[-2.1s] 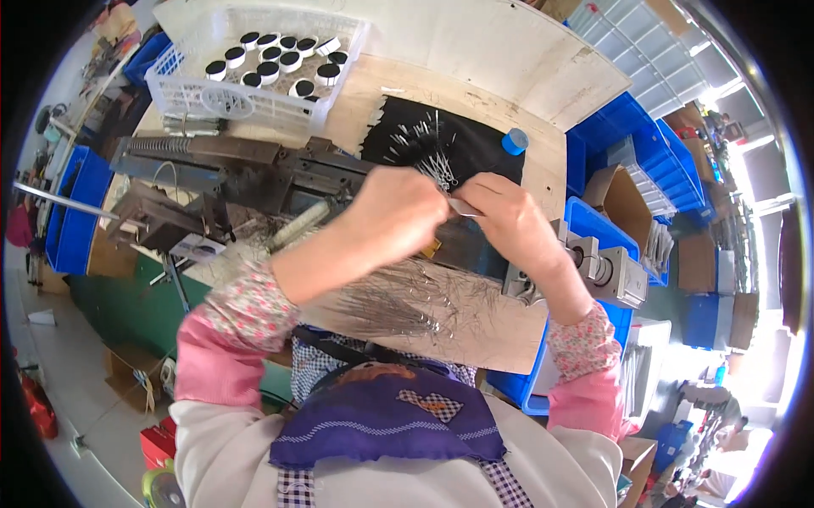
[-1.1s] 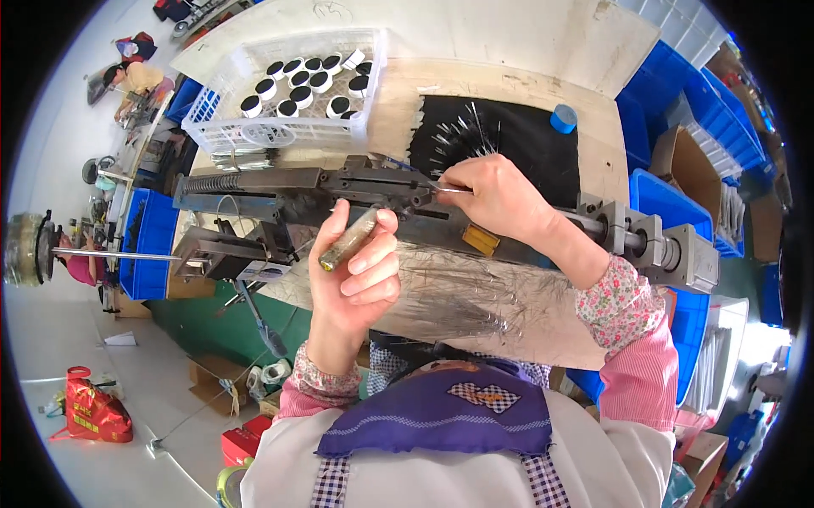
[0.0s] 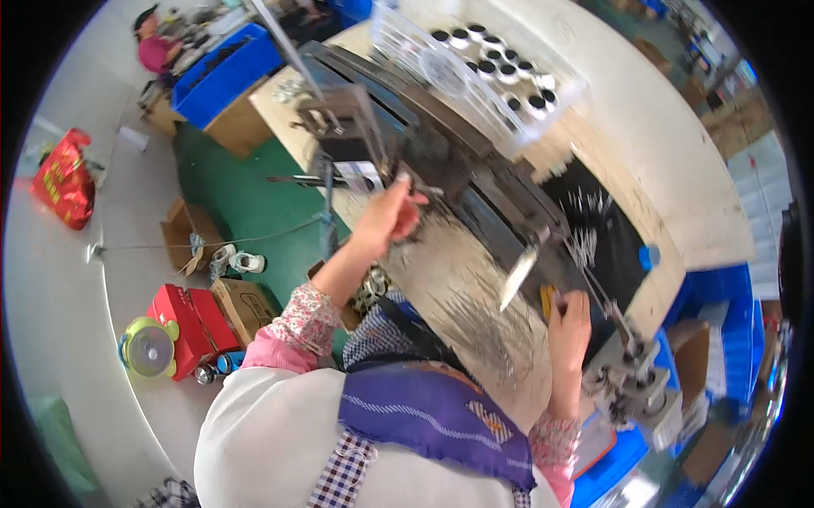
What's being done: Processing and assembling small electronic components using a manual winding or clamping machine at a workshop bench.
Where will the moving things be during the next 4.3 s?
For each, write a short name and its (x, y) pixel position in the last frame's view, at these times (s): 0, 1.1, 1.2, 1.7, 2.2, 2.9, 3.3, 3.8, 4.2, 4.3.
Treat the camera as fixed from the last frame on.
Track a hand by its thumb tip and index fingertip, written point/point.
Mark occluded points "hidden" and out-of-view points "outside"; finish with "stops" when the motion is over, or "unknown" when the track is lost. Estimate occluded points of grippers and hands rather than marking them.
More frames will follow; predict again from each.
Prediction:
yellow slotted bristle holder: (549, 302) hidden hidden (619, 313) (601, 262) (572, 252) (588, 261) (575, 246) (579, 259) (579, 258)
flat metal scraper plate: hidden hidden hidden hidden hidden (601, 253) (620, 249) (579, 268) (582, 255) (583, 254)
looped wire brush stem: (575, 258) (590, 275) (591, 277) (584, 277) (595, 293) (580, 261) (569, 243) hidden hidden hidden
left hand: (408, 181)/(424, 204) (603, 300)/(589, 320) (602, 299)/(588, 318) (577, 267)/(575, 282) (588, 278)/(583, 299) (580, 267)/(580, 286) (571, 253)/(579, 278) (547, 220)/(590, 264) (541, 233)/(583, 263) (545, 230)/(586, 263)
right hand: (559, 305)/(566, 305) (554, 308)/(563, 308) (555, 316)/(565, 314) (629, 319)/(633, 311) (609, 267)/(606, 252) (592, 267)/(588, 258) (599, 262)/(590, 252) (598, 291)/(599, 254) (596, 275)/(595, 263) (598, 276)/(597, 265)

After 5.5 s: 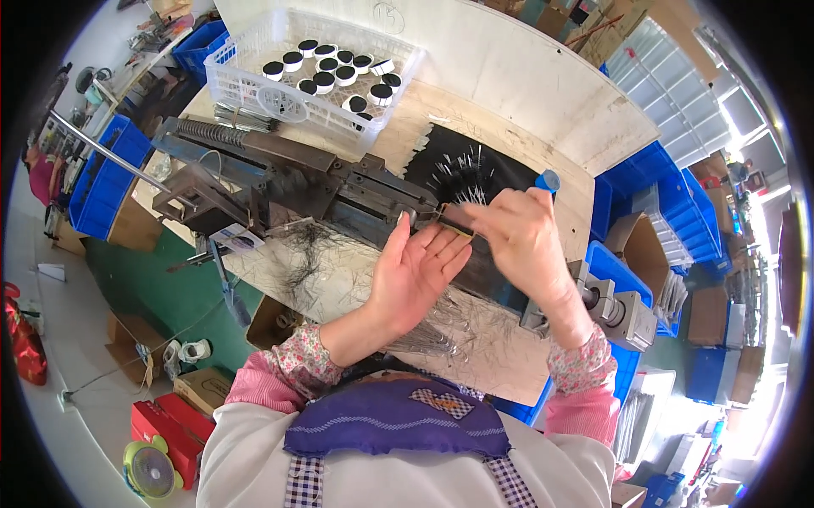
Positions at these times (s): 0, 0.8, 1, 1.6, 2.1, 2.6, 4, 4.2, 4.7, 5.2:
yellow slotted bristle holder: (455, 221) (460, 214) (447, 225) (436, 258) stops
blue-handled cutter lever: (237, 307) (237, 307) (237, 307) (237, 307) (199, 302) (220, 301) (220, 301) (220, 301) (217, 296) (229, 304)
flat metal scraper plate: (458, 213) (475, 226) (478, 229) hidden hidden hidden (493, 341) (444, 307) hidden hidden
left hand: (401, 209)/(457, 217) (402, 198)/(459, 213) (426, 217)/(443, 221) (327, 308)/(317, 272) (213, 316)/(178, 299) (304, 284)/(282, 249) (246, 292)/(205, 272) (241, 283)/(203, 263) (230, 296)/(189, 281) (400, 316)/(402, 323)
right hand: (481, 227)/(469, 217) (505, 257)/(501, 219) (507, 249)/(494, 228) (480, 274)/(477, 254) (465, 274)/(467, 258) (493, 301)/(499, 289) (474, 338)/(472, 323) (448, 318)/(447, 304) (475, 316)/(479, 313) (504, 288)/(502, 270)

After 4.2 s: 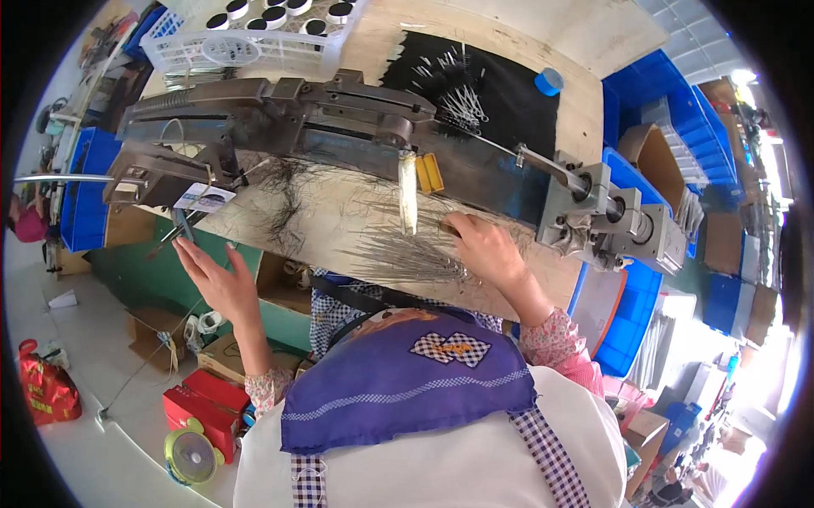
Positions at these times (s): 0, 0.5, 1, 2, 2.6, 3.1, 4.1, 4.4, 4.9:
yellow slotted bristle holder: (429, 173) (429, 173) (429, 173) (429, 173) (429, 173) (429, 173) (493, 223) (568, 214) (571, 222)
pale tape-wrapped clamp lever: (407, 192) (407, 192) (407, 192) (407, 192) (403, 182) (400, 175) (394, 181) stops
blue-handled cutter lever: (184, 229) (207, 264) (215, 271) stops
flat metal scraper plate: (450, 229) hidden hidden hidden (469, 132) (431, 132) hidden hidden hidden
looped wire brush stem: (463, 131) (463, 131) (463, 131) (476, 100) hidden hidden hidden hidden hidden
looped wire brush stem: hidden hidden hidden hidden (424, 112) (450, 122) (493, 141) (493, 139) (510, 145)
left hand: (227, 244)/(182, 236) (222, 260)/(177, 258) (393, 247)/(398, 254) (457, 240)/(449, 239) (378, 102)/(388, 94) (442, 199)/(430, 186) (306, 164)/(319, 173) (520, 154)/(516, 185) (519, 155)/(519, 180)
right hand: (456, 241)/(453, 225) (486, 236)/(489, 233) (514, 202)/(508, 179) (494, 111)/(494, 104) (456, 126)/(454, 116) (440, 130)/(435, 124) (497, 215)/(508, 212) (580, 194)/(574, 200) (580, 204)/(579, 213)

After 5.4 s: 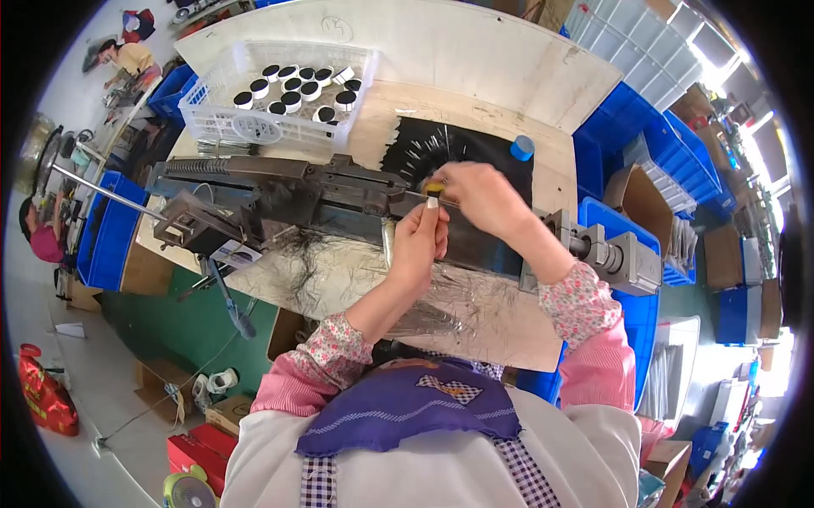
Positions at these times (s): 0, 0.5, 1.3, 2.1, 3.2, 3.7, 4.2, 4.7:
yellow slotted bristle holder: (435, 188) (436, 191) (408, 184) (422, 193) stops
flat metal scraper plate: hidden (448, 162) (413, 192) (427, 189) (429, 187) (423, 178) (447, 151) hidden
looped wire brush stem: (418, 194) hidden hidden (446, 198) stops
left hand: (434, 200)/(445, 217) (415, 195)/(457, 199) (369, 184)/(425, 189) (376, 188)/(434, 188) (367, 191)/(429, 190) (367, 193)/(428, 190) (360, 197)/(421, 194) (361, 191)/(424, 193)
right hand: (452, 189)/(441, 179) (441, 182)/(440, 187) (441, 198)/(429, 187) (454, 195)/(448, 188) (452, 193)/(447, 189) (450, 180)/(442, 177) (463, 167)/(455, 157) (473, 231)/(460, 189)

